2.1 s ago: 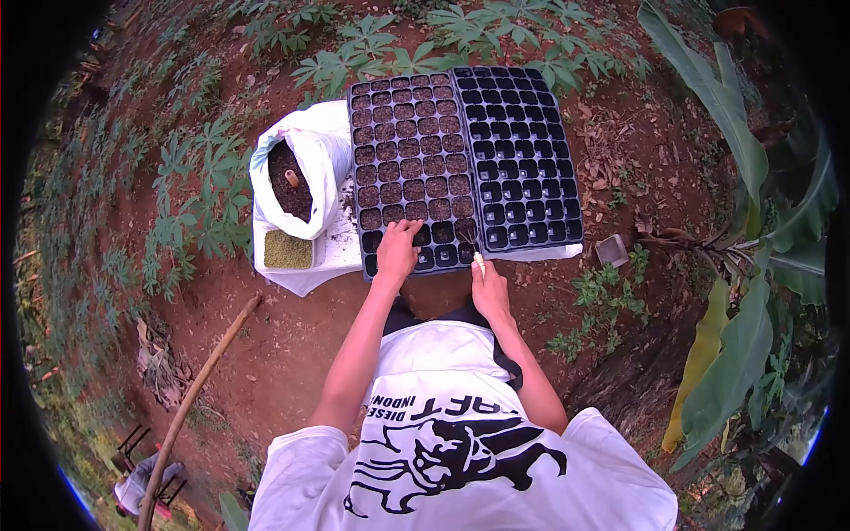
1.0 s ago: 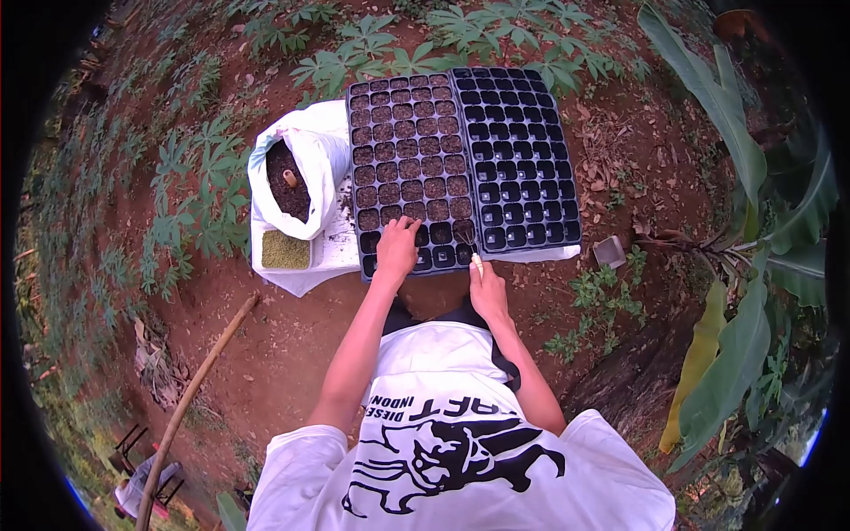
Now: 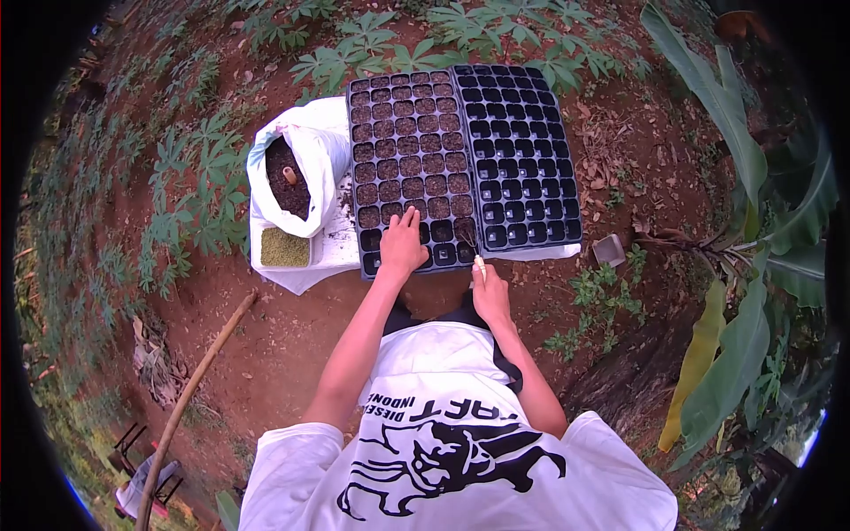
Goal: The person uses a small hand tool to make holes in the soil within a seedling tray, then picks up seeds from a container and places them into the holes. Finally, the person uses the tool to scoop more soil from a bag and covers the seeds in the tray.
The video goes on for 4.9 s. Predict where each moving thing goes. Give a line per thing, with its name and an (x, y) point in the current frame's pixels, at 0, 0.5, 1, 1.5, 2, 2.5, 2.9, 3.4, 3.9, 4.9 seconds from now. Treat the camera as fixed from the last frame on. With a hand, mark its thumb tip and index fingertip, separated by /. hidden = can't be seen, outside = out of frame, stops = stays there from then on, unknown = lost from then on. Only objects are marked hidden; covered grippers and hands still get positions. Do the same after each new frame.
small wooden-handled hand rake: (477, 254) (474, 247) (477, 250) (475, 248) (477, 250) (477, 248) (423, 251) (399, 256) (378, 257) (386, 259)
left hand: (416, 247)/(414, 210) (413, 249)/(421, 217) (410, 252)/(423, 220) (414, 253)/(423, 221) (417, 252)/(423, 221) (401, 255)/(398, 251) (356, 265)/(355, 270) (297, 273)/(295, 266) (284, 259)/(274, 242) (274, 247)/(276, 239)
right hand: (476, 267)/(479, 273) (474, 261)/(478, 265) (477, 260)/(480, 266) (475, 258)/(479, 264) (477, 262)/(480, 267) (473, 260)/(480, 257) (419, 265)/(428, 262) (388, 269)/(400, 258) (361, 269)/(369, 256) (299, 245)/(303, 245)

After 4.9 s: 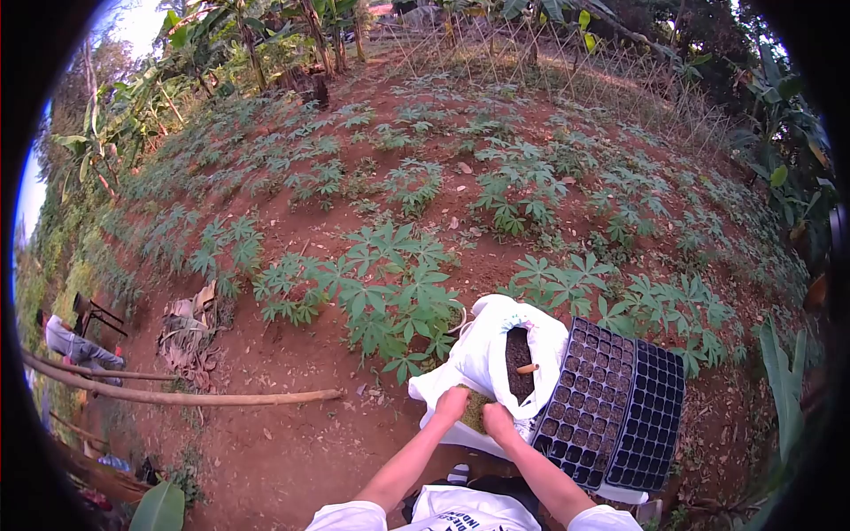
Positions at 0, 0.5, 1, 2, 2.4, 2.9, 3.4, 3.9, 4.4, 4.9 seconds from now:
left hand: (465, 402)/(469, 397) (463, 409)/(469, 400) (462, 411)/(463, 407) (466, 406)/(472, 404) (469, 408)/(475, 403) (474, 412)/(478, 403) (537, 450)/(539, 444) (595, 459)/(596, 455) (603, 469)/(607, 456) (601, 468)/(606, 457)
right hand: (484, 414)/(485, 416) (480, 412)/(480, 408) (480, 416)/(481, 410) (483, 417)/(481, 417) (484, 420)/(484, 411) (488, 419)/(481, 416) (573, 472)/(575, 471) (608, 461)/(611, 456) (615, 470)/(619, 463) (609, 471)/(610, 467)

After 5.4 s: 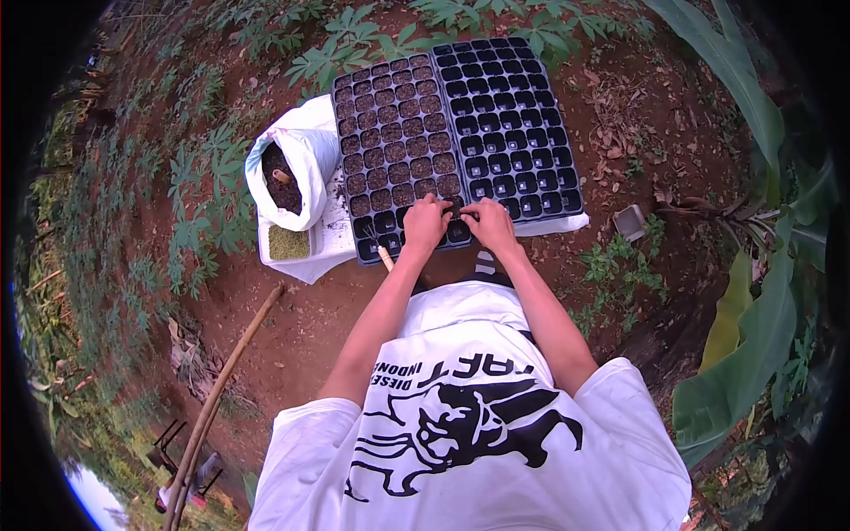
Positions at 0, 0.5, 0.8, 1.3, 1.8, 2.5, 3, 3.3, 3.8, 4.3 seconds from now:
small wooden-handled hand rake: (380, 248) (380, 248) (380, 248) (380, 248) (379, 248) (428, 204) (440, 190) (445, 196) stops
left hand: (449, 217)/(449, 206) (448, 213)/(446, 205) (446, 211)/(444, 205) (433, 226)/(427, 227) (395, 260)/(373, 246) (421, 221)/(427, 201) (411, 211)/(413, 189) (392, 236)/(386, 207) (410, 239)/(400, 203) (410, 237)/(400, 203)
right hand: (465, 218)/(465, 211) (469, 211)/(460, 202) (469, 209)/(460, 203) (467, 224)/(456, 213) (460, 226)/(455, 222) (432, 194)/(450, 176) (448, 193)/(461, 174) (444, 197)/(453, 176) (447, 195)/(462, 184) (439, 198)/(451, 184)

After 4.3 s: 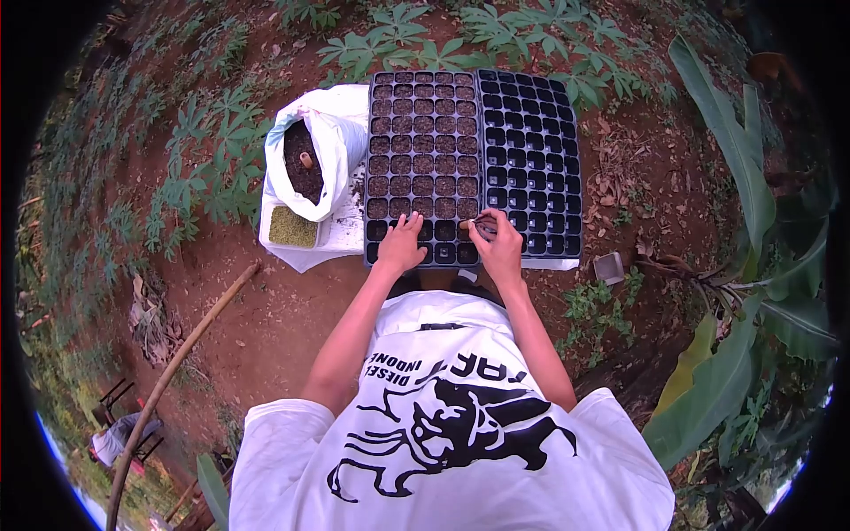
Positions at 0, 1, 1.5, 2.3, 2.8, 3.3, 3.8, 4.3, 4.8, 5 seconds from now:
small wooden-handled hand rake: (475, 223) (471, 231) (472, 234) (478, 237) (482, 237) (483, 230) (481, 222) (474, 229) (477, 231) (492, 230)
right hand: (470, 224)/(483, 213) (467, 233)/(478, 219) (470, 237)/(479, 223) (477, 241)/(487, 228) (480, 241)/(491, 226) (484, 232)/(494, 219) (481, 226)/(492, 211) (474, 232)/(483, 218) (477, 232)/(487, 217) (492, 233)/(503, 219)

